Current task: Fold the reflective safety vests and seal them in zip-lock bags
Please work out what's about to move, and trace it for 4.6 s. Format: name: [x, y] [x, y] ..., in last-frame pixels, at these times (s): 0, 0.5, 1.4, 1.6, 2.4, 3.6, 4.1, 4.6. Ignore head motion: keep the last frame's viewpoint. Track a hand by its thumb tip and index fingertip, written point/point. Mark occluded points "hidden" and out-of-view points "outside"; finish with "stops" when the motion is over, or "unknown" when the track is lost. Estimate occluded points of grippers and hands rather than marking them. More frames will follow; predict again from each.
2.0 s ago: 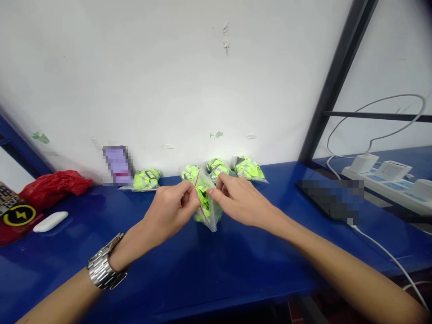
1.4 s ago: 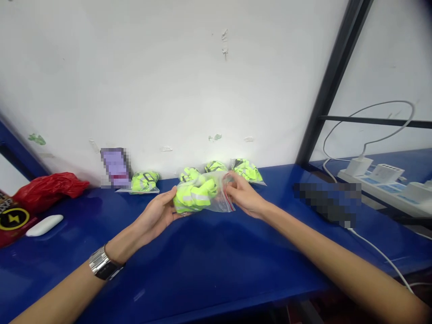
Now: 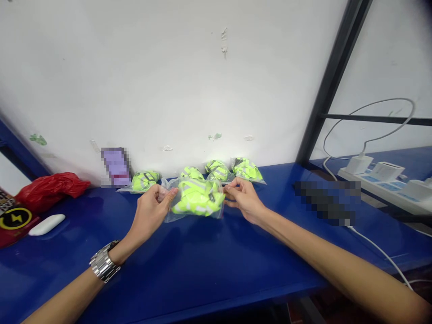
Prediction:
neon yellow reflective safety vest: [196, 198] [193, 201] [235, 188] [236, 215] [225, 203] [205, 205] [207, 183] [212, 180]
clear zip-lock bag: [194, 199] [193, 200] [163, 173] [163, 173] hidden [150, 185] stops
left hand: [175, 191]/[166, 200] [170, 188]/[171, 194] [143, 160]/[144, 167] [152, 152]/[148, 153] unknown
right hand: [221, 187]/[231, 189] [210, 200]/[210, 201] [243, 186]/[246, 180] [236, 199]/[232, 191] [233, 182]/[232, 177] [251, 206]/[237, 197] [253, 217]/[243, 186] [234, 168]/[229, 161]

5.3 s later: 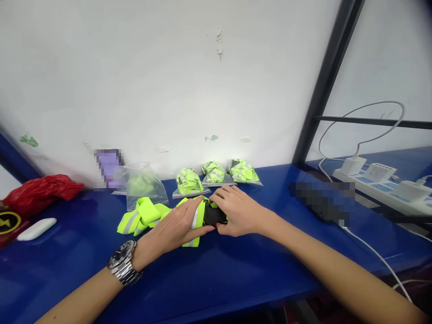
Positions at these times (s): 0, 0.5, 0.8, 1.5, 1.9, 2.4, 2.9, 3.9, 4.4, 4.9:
neon yellow reflective safety vest: [182, 216] [179, 218] [180, 217] [182, 215] [183, 217] [179, 216] [178, 214] [186, 212] [189, 209] [220, 166]
left hand: [209, 228]/[207, 199] [201, 228]/[198, 197] [203, 231]/[202, 202] [195, 225]/[196, 203] [194, 226]/[191, 198] [201, 232]/[199, 206] [204, 236]/[202, 206] [194, 225]/[194, 190] [196, 220]/[195, 188] [207, 230]/[205, 200]
right hand: [217, 225]/[212, 205] [213, 223]/[206, 209] [213, 224]/[207, 215] [220, 215]/[213, 209] [217, 216]/[214, 208] [219, 223]/[215, 217] [209, 243]/[210, 221] [214, 220]/[206, 196] [222, 211]/[210, 189] [242, 121]/[246, 114]

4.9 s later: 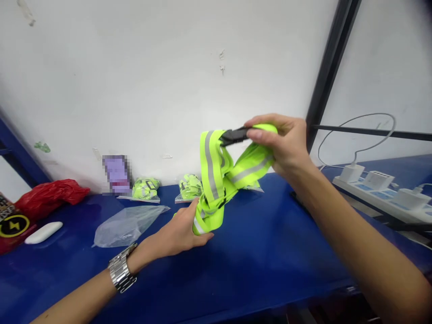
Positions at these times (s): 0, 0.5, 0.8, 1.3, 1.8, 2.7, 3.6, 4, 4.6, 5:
neon yellow reflective safety vest: [224, 173] [210, 172] [212, 201] [214, 201] [212, 194] [216, 191] [214, 189] [212, 195] [208, 200] [208, 200]
left hand: [211, 234]/[209, 205] [193, 171]/[196, 157] [202, 200]/[204, 191] [211, 228]/[207, 213] [202, 216]/[188, 235] [212, 183]/[210, 181] [207, 204]/[203, 194] unknown
right hand: [245, 134]/[249, 127] [217, 176]/[217, 160] [225, 236]/[220, 213] [230, 240]/[222, 211] [229, 219]/[228, 195] [236, 203]/[233, 191] [232, 190]/[235, 189] [227, 207]/[229, 212] [219, 227]/[217, 223] [203, 261]/[207, 226]

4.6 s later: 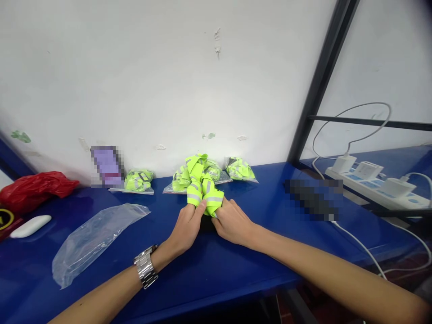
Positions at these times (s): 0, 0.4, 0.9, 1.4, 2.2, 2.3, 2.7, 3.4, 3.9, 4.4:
neon yellow reflective safety vest: [202, 191] [202, 191] [204, 196] [205, 190] [207, 204] [207, 203] [207, 197] [206, 204] [204, 203] [198, 203]
left hand: [205, 203]/[204, 214] [213, 209]/[206, 213] [200, 216]/[201, 219] [207, 220]/[217, 211] [206, 244]/[207, 218] [204, 239]/[208, 218] [201, 223]/[203, 223] [200, 215]/[197, 209] [199, 215]/[199, 214] [198, 234]/[199, 220]
right hand: [213, 217]/[211, 214] [196, 250]/[201, 217] [206, 223]/[209, 224] [211, 236]/[198, 210] [211, 249]/[204, 218] [210, 244]/[204, 219] [212, 224]/[207, 215] [208, 213]/[210, 208] [208, 211]/[212, 214] [204, 212]/[204, 212]

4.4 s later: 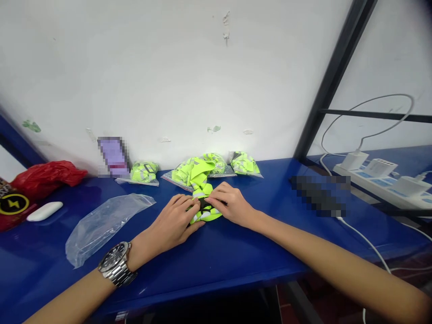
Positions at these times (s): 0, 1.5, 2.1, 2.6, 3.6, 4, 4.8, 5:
neon yellow reflective safety vest: [203, 193] [204, 198] [203, 194] [205, 197] [207, 203] [206, 201] [206, 198] [205, 195]
left hand: [203, 223]/[204, 211] [192, 205]/[200, 193] [200, 218]/[204, 193] [199, 217]/[204, 198] [201, 197]/[194, 200] [203, 197]/[195, 198] [202, 215]/[204, 188] [199, 208]/[201, 191]
right hand: [209, 203]/[208, 203] [207, 203]/[217, 200] [211, 196]/[209, 192] [211, 214]/[208, 200] [211, 193]/[227, 203] [208, 204]/[212, 198] [211, 214]/[206, 189] [210, 210]/[205, 188]

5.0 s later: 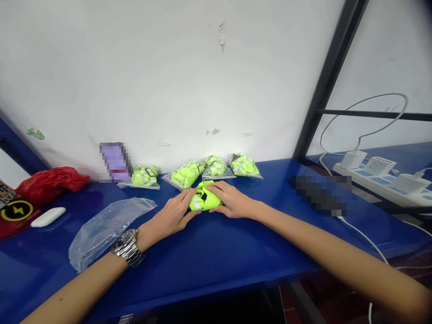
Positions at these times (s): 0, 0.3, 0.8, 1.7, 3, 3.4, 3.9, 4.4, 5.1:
neon yellow reflective safety vest: [205, 198] [203, 214] [201, 211] [204, 207] [209, 185] [217, 203] [207, 205] [214, 197] [213, 205]
clear zip-lock bag: [107, 228] [107, 228] [107, 228] [107, 228] [107, 228] [107, 228] [107, 228] [109, 234] [183, 205]
left hand: [199, 211]/[200, 194] [197, 213]/[189, 219] [201, 201]/[194, 210] [205, 220]/[206, 192] [205, 197]/[201, 178] [210, 212]/[211, 191] [202, 218]/[203, 181] [144, 206]/[140, 187] [192, 226]/[194, 181]
right hand: [210, 212]/[205, 191] [210, 208]/[213, 211] [207, 195]/[203, 183] [205, 224]/[202, 198] [218, 172]/[205, 179] [208, 193]/[206, 192] [202, 196]/[203, 189] [212, 190]/[216, 185] [217, 197]/[208, 189]

